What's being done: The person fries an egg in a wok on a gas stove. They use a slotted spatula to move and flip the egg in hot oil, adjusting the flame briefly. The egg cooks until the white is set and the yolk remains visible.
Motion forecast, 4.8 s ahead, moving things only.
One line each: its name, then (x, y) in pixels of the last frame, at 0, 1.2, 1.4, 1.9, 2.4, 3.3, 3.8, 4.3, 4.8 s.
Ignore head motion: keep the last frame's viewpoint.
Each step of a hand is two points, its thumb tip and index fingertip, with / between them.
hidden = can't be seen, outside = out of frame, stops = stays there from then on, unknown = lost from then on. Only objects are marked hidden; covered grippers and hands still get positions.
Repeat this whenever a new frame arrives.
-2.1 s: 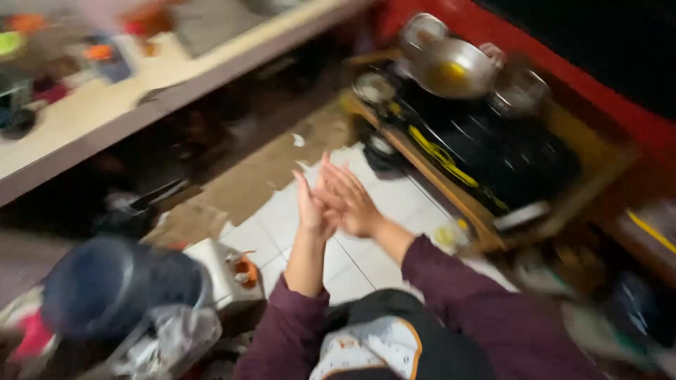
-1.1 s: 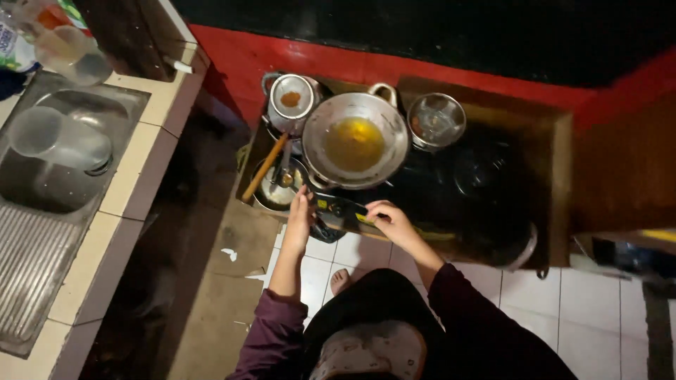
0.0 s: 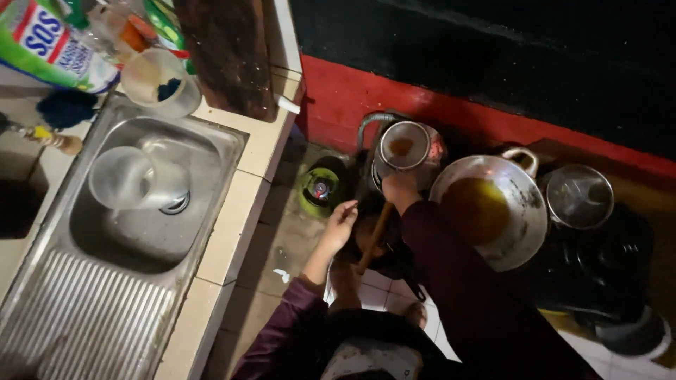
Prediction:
metal tongs with slotted tips: hidden (498, 232) (558, 281) outside outside outside outside outside outside
left hand: (355, 210)/(356, 201) (399, 205)/(406, 196) (473, 241)/(478, 229) outside outside outside outside outside outside
right hand: (388, 186)/(390, 186) (484, 276)/(481, 273) (537, 326)/(534, 316) outside outside outside outside outside outside

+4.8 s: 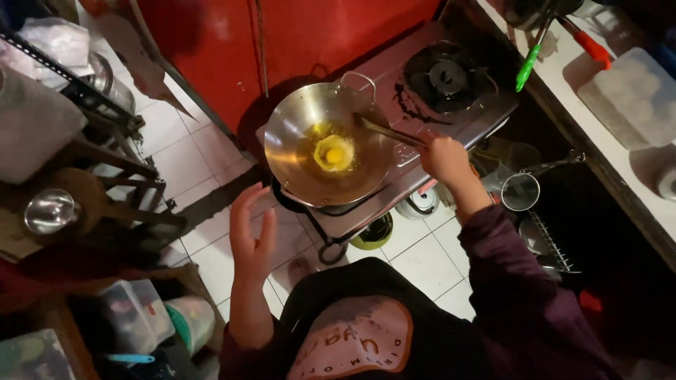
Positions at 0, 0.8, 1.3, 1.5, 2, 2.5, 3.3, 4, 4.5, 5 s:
metal tongs with slotted tips: (395, 134) (379, 137) (388, 134) (392, 135) (388, 141) (402, 151) (381, 169) (375, 183) stops
left hand: (269, 208)/(267, 188) (285, 216)/(280, 197) (285, 210)/(282, 190) (286, 213)/(282, 194) (302, 243)/(295, 224) (334, 258)/(326, 240) (383, 235)/(377, 225) (383, 222)/(384, 217) (384, 217)/(383, 219) (385, 216)/(382, 223)
right hand: (419, 151)/(426, 150) (404, 147)/(401, 138) (413, 151)/(414, 144) (412, 152)/(417, 146) (409, 156)/(413, 150) (425, 175)/(428, 159) (408, 202)/(407, 187) (405, 209)/(399, 189) (404, 204)/(397, 185) (407, 202)/(399, 182)

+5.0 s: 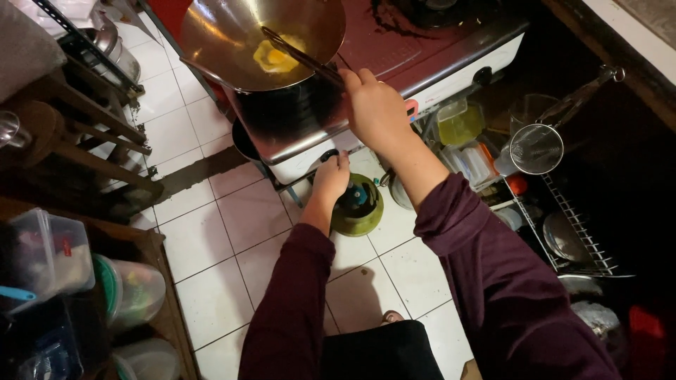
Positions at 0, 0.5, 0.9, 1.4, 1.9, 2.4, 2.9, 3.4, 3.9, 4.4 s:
metal tongs with slotted tips: (308, 62) (311, 54) (351, 52) (298, 60) (288, 21) (303, 50) outside outside outside outside
frying egg: (278, 55) (278, 55) (278, 55) (278, 55) (278, 55) (278, 55) (278, 55) (278, 55) (277, 39) (275, 44)
left hand: (344, 150)/(346, 168) (345, 148)/(342, 159) (354, 167)/(349, 176) (147, 163)/(183, 147) (47, 30)/(95, 22) (45, 27)/(97, 27) (72, 18)/(133, 23) (114, 67)/(163, 65) (60, 54)/(117, 56) (59, 65)/(112, 64)
right hand: (356, 102)/(344, 70) (367, 103)/(350, 70) (385, 83)/(380, 65) (362, 66)/(310, 47) (322, 34)/(326, 35) (343, 64)/(346, 65) outside outside outside outside

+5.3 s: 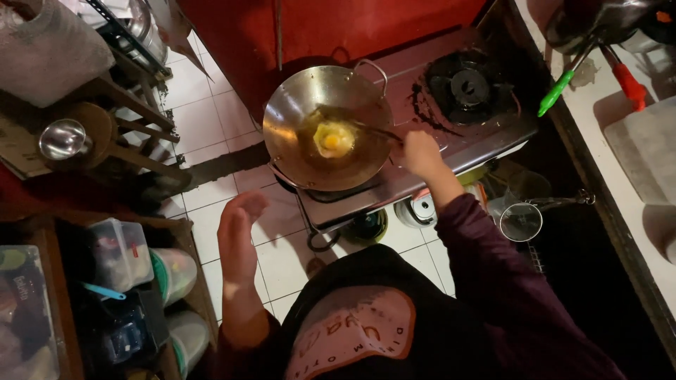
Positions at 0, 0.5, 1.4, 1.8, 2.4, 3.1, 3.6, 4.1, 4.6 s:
metal tongs with slotted tips: (367, 128) (379, 120) (378, 128) (390, 130) (389, 134) (353, 182) (344, 186) (337, 189) (349, 187)
left hand: (236, 207)/(256, 193) (244, 208)/(262, 194) (243, 207)/(261, 194) (247, 206)/(265, 194) (253, 206)/(270, 194) (240, 208)/(257, 194) stops
right hand: (398, 160)/(406, 154) (404, 150)/(410, 150) (415, 159)/(418, 161) (406, 153)/(417, 154) (403, 154)/(415, 162) (364, 201)/(370, 197) (360, 210)/(359, 200) (356, 215)/(355, 205) (361, 213)/(362, 205)

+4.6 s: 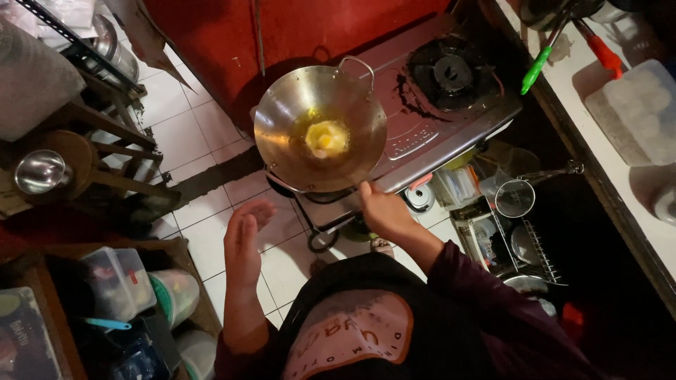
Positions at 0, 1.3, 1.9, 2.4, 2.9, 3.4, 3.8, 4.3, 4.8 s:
metal tongs with slotted tips: (351, 183) (345, 184) (346, 181) (350, 178) (348, 172) (349, 171) (364, 120) (372, 109) (383, 133)
left hand: (247, 215)/(261, 202) (249, 218)/(262, 204) (252, 214)/(263, 199) (254, 212)/(266, 197) (256, 215)/(268, 198) (253, 220)/(263, 203) (248, 230)/(256, 215) (259, 223)/(267, 209) (263, 218)/(271, 203)
right hand: (366, 206)/(366, 198) (367, 205)/(365, 198) (366, 205)/(364, 198) (369, 201)/(366, 193) (371, 195)/(369, 187) (355, 181)/(365, 195) (403, 136)/(404, 135) (414, 132)/(404, 113) (399, 150)/(416, 153)

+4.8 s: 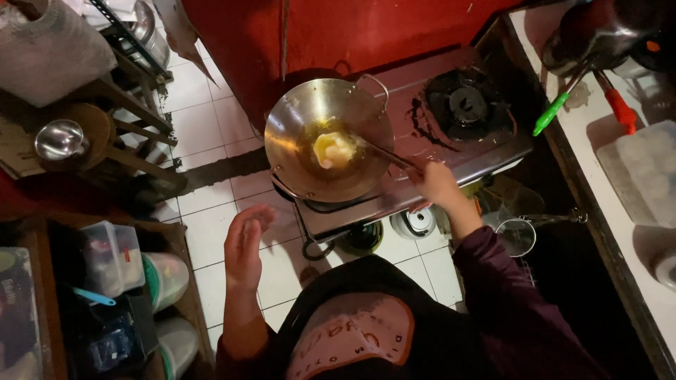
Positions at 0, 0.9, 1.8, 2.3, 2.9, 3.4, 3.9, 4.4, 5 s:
metal tongs with slotted tips: (388, 154) (387, 163) (390, 151) (386, 156) (380, 147) (385, 134) (382, 155) (388, 155) (388, 149)
right hand: (400, 174)/(417, 179) (394, 187)/(404, 188) (400, 176)/(411, 178) (395, 176)/(403, 172) (408, 179)/(412, 173) (406, 167)/(416, 162) (397, 172)/(402, 166) (401, 179)/(404, 166) (403, 176)/(404, 161)

